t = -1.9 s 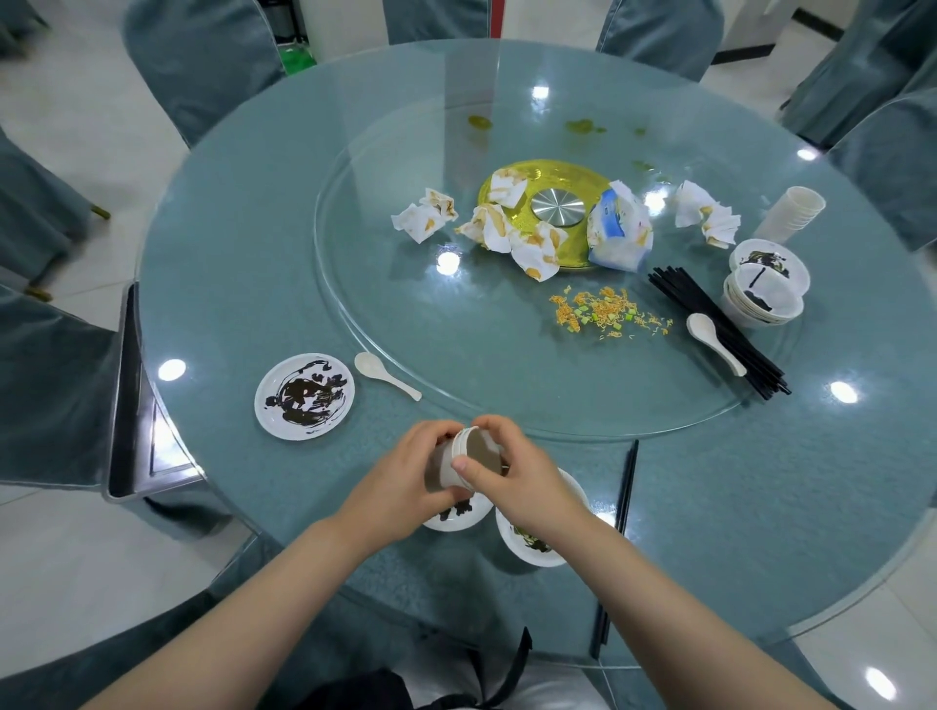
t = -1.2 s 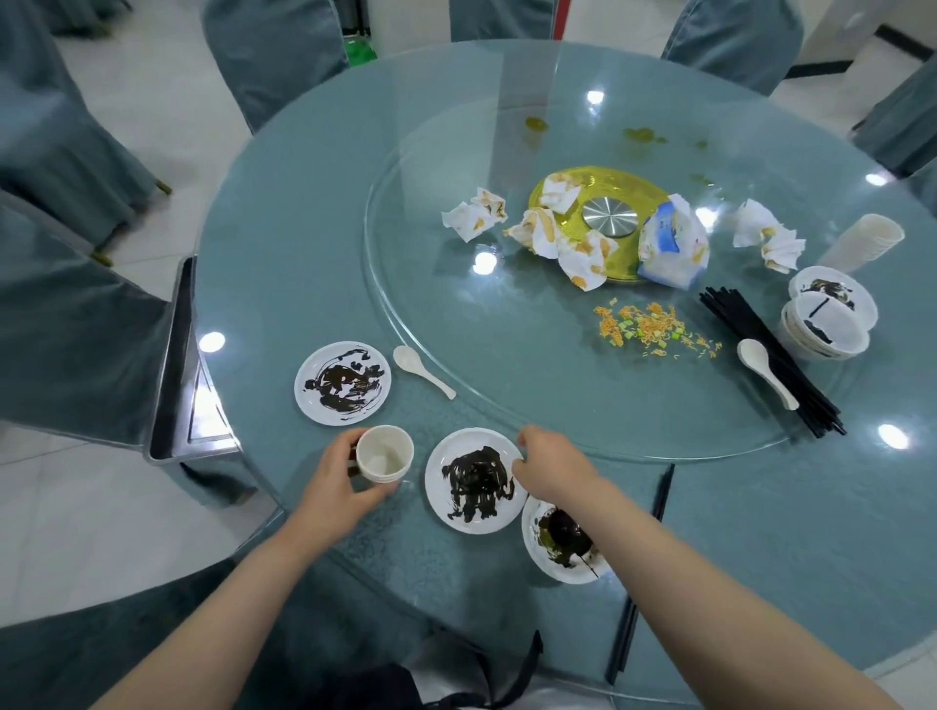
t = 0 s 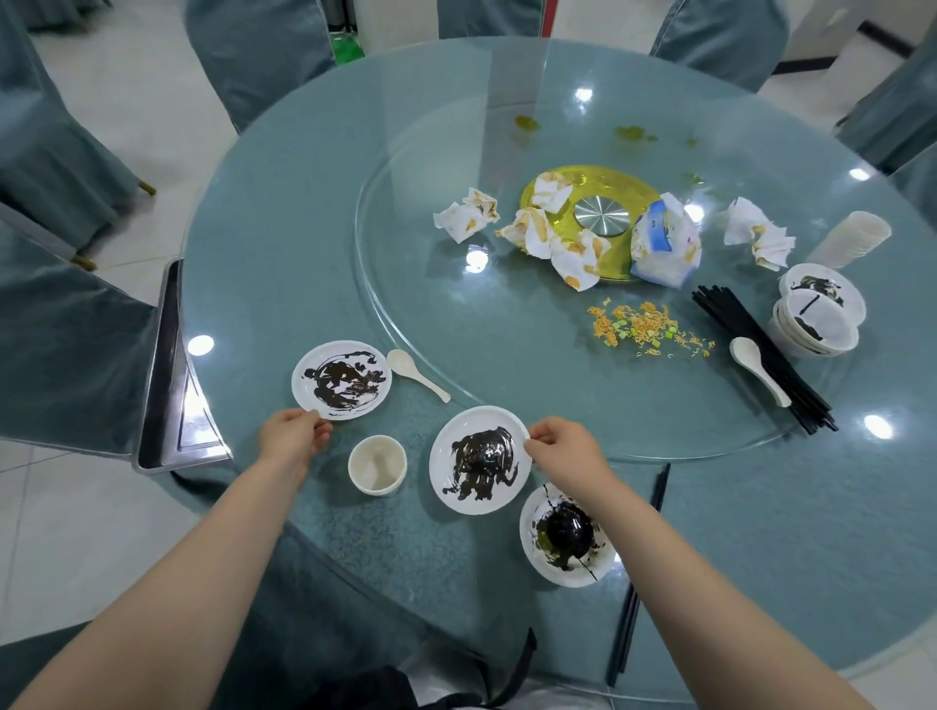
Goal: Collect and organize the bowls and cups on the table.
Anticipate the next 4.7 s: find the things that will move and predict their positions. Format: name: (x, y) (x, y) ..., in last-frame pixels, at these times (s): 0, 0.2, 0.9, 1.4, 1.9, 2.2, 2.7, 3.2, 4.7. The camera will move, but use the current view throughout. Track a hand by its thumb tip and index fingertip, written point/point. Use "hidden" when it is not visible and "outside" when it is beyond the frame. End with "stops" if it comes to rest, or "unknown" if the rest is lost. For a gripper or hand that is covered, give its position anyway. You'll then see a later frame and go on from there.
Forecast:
white plate with thin sauce streaks: (341, 379) (347, 367) (479, 420) hidden hidden hidden hidden hidden hidden
white plate with thick sauce patch: (480, 460) (484, 435) (493, 430) (502, 446) (475, 469) (469, 477) stops
white ceramic spoon: (414, 373) (414, 373) (414, 373) (414, 373) (414, 373) (414, 373) (428, 380) (409, 380) (627, 381)
left hand: (312, 413)/(315, 416) (309, 405)/(312, 405) (418, 410)/(421, 412) (433, 410)/(444, 419) (385, 368)/(368, 354) (390, 364)/(377, 357) (396, 364)/(393, 371) (376, 365)/(376, 369) (502, 418)/(506, 390)
right hand: (530, 442)/(524, 440) (543, 435)/(535, 432) (551, 435)/(548, 429) (556, 455)/(553, 458) (527, 460)/(522, 464) (524, 464)/(519, 467) (563, 444)/(575, 413) (553, 439)/(559, 422) (635, 397)/(639, 407)

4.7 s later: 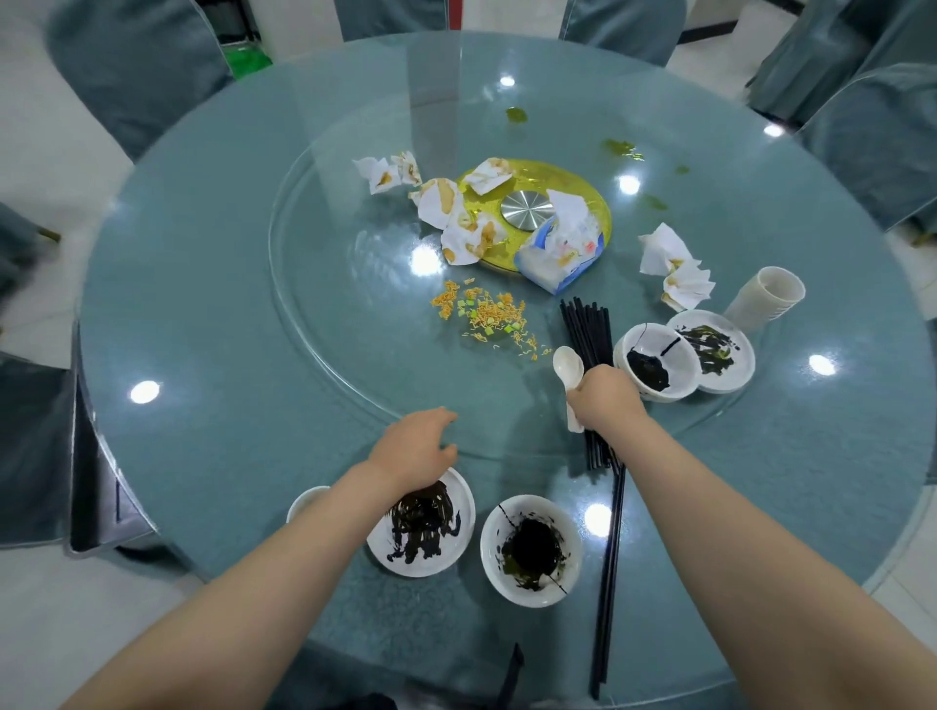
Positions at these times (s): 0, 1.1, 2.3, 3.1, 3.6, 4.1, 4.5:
white ceramic spoon: (571, 382) (532, 384) stops
pair of black chopsticks: (609, 574) (609, 574) (615, 585) (568, 512) (525, 503) (513, 451) (519, 434)
left hand: (451, 440)/(452, 409) (416, 432)/(412, 400) (479, 503)/(490, 479) (561, 521)/(551, 519) (535, 500)/(529, 518) (522, 454)/(524, 475) (522, 413)/(527, 430)
right hand: (582, 396)/(587, 405) (543, 397)/(560, 415) (608, 545)/(627, 563) (573, 478)/(582, 507) (537, 462)/(547, 481) (535, 451)/(545, 468) (522, 489)/(548, 510)

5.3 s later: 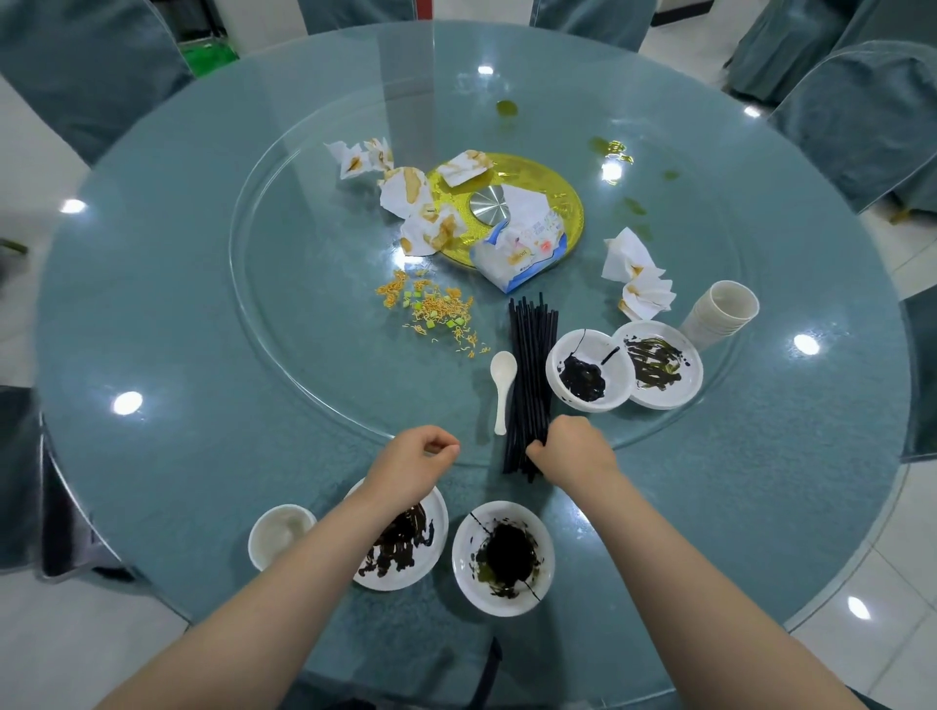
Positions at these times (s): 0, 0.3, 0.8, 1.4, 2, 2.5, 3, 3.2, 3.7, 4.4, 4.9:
white plate with thick sauce patch: (398, 537) (398, 537) (398, 537) (398, 537) (398, 537) (398, 537) (398, 537) (398, 537) (398, 537) (451, 547) (577, 509)
white bowl with dark sauce: (504, 558) (504, 558) (504, 558) (512, 541) (578, 405) (594, 367) stops
left hand: (455, 447)/(460, 449) (461, 475)/(461, 480) (469, 513)/(473, 516) (475, 501)/(484, 503) (546, 378)/(550, 354) (563, 372)/(569, 334) (507, 375)/(514, 345) (459, 388)/(470, 384) (361, 480)/(368, 474) (406, 497)/(417, 497) (503, 470)/(510, 479)
right hand: (544, 444)/(560, 455) (543, 440)/(560, 456) (545, 506)/(551, 526) (563, 527)/(563, 544) (636, 386)/(626, 411) (621, 400)/(621, 383) (613, 410)/(608, 392) (558, 447)/(544, 442) (462, 561)/(453, 555) (508, 556)/(508, 563) (623, 531)/(623, 540)

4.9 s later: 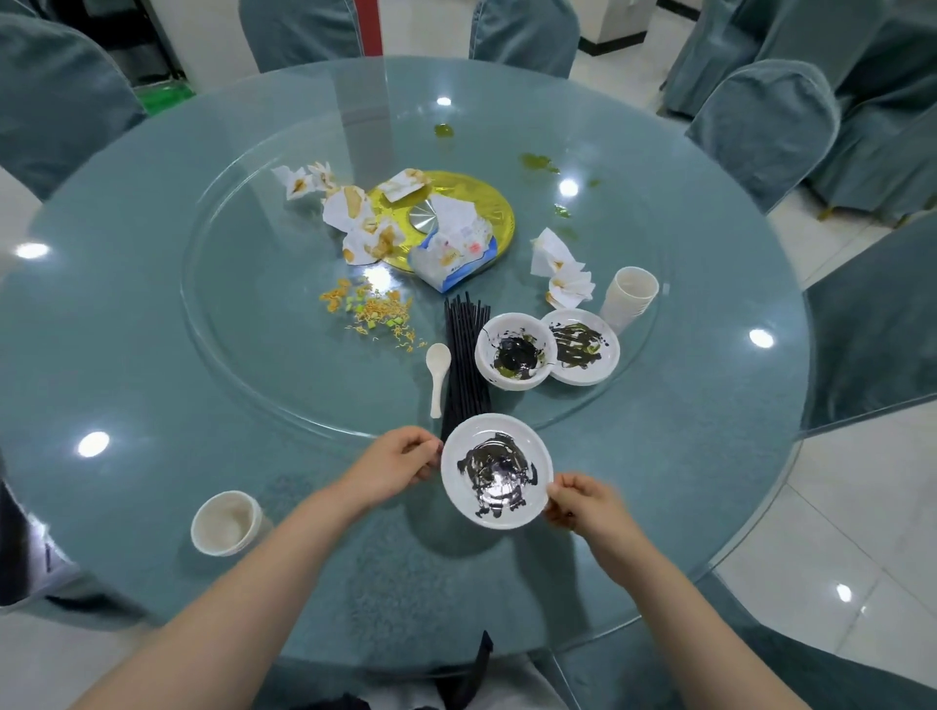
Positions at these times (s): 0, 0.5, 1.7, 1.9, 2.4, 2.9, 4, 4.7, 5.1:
short stack of white cups: (228, 524) (228, 524) (228, 524) (232, 524) (240, 522) (254, 523) (405, 437) (471, 343) (437, 353)
white plate with thick sauce patch: (496, 470) (606, 400) (579, 346) stops
left hand: (433, 444)/(440, 452) (428, 440)/(433, 435) (327, 458)/(328, 446) (299, 484)/(287, 459) (265, 535)/(251, 478) (281, 530)/(255, 468) (384, 479)/(368, 419) (357, 474)/(346, 425) (326, 493)/(315, 448)
right hand: (546, 492)/(545, 499) (634, 440)/(631, 443) (517, 445)/(506, 446) (479, 459)/(464, 458) (412, 497)/(399, 448) (393, 492)/(376, 440) (399, 439)/(416, 408) (457, 347)/(484, 320) (418, 361)/(452, 325)

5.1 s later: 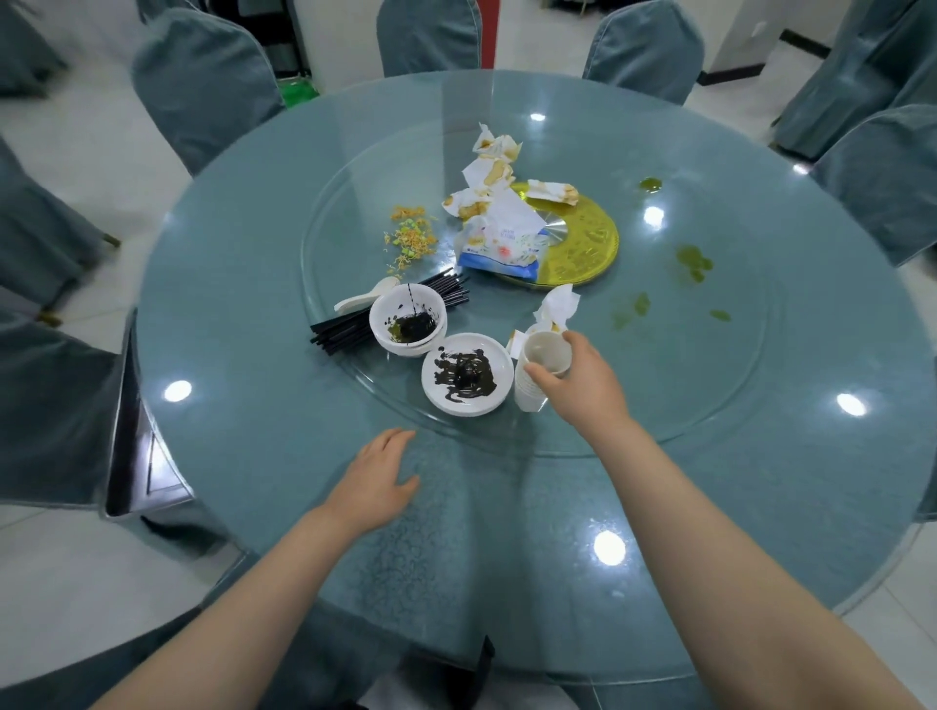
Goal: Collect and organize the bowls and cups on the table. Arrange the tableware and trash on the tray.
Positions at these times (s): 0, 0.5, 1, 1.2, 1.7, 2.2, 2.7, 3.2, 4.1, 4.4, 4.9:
short stack of white cups: (545, 359) (501, 359) hidden hidden hidden hidden hidden hidden hidden hidden hidden
rectangular steel tray: (138, 439) (138, 439) (138, 439) (138, 439) (138, 439) (138, 439) (138, 439) (138, 439) (138, 439) (138, 439) (129, 372)
left hand: (415, 474)/(409, 429) (348, 478)/(333, 431) (198, 679)/(157, 610) outside outside outside outside outside (90, 480)/(83, 454) (122, 485)/(119, 463) (92, 469)/(98, 442)
right hand: (527, 363)/(561, 334) (488, 392)/(523, 345) (369, 565)/(393, 473) (242, 675)/(264, 563) outside outside outside outside (95, 498)/(152, 485) (100, 510)/(149, 495) (90, 506)/(127, 494)

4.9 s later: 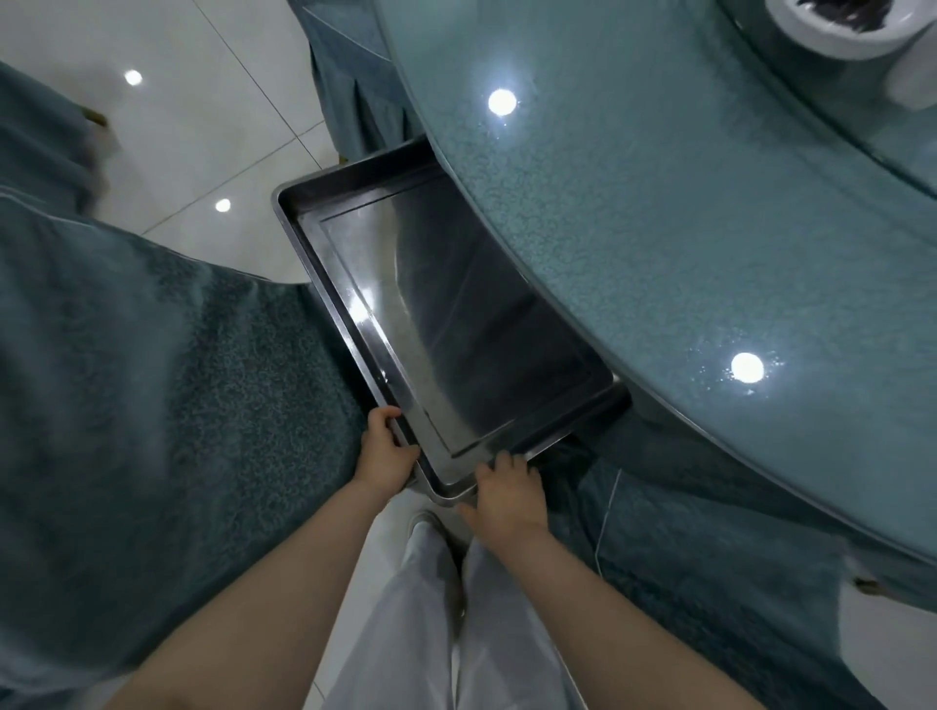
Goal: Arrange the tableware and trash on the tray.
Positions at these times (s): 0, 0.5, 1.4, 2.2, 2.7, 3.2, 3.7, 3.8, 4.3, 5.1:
tall stack of white cups: (915, 73) (915, 73) (915, 73) (915, 73) (915, 73) (915, 73) (915, 73) (915, 73) (915, 73) (859, 110)
rectangular steel tray: (444, 315) (423, 316) (254, 286) hidden outside outside (449, 17) (456, 17) (465, 4) outside
left hand: (418, 453)/(402, 416) (371, 441)/(364, 393) (191, 458)/(167, 400) unknown
right hand: (460, 501)/(484, 473) (420, 579)/(418, 553) (316, 625)/(266, 584) (184, 608)/outside (415, 447)/(337, 408) (620, 227)/(629, 190) (647, 180)/(689, 129) (651, 184)/(688, 141) (685, 149)/(720, 99) outside

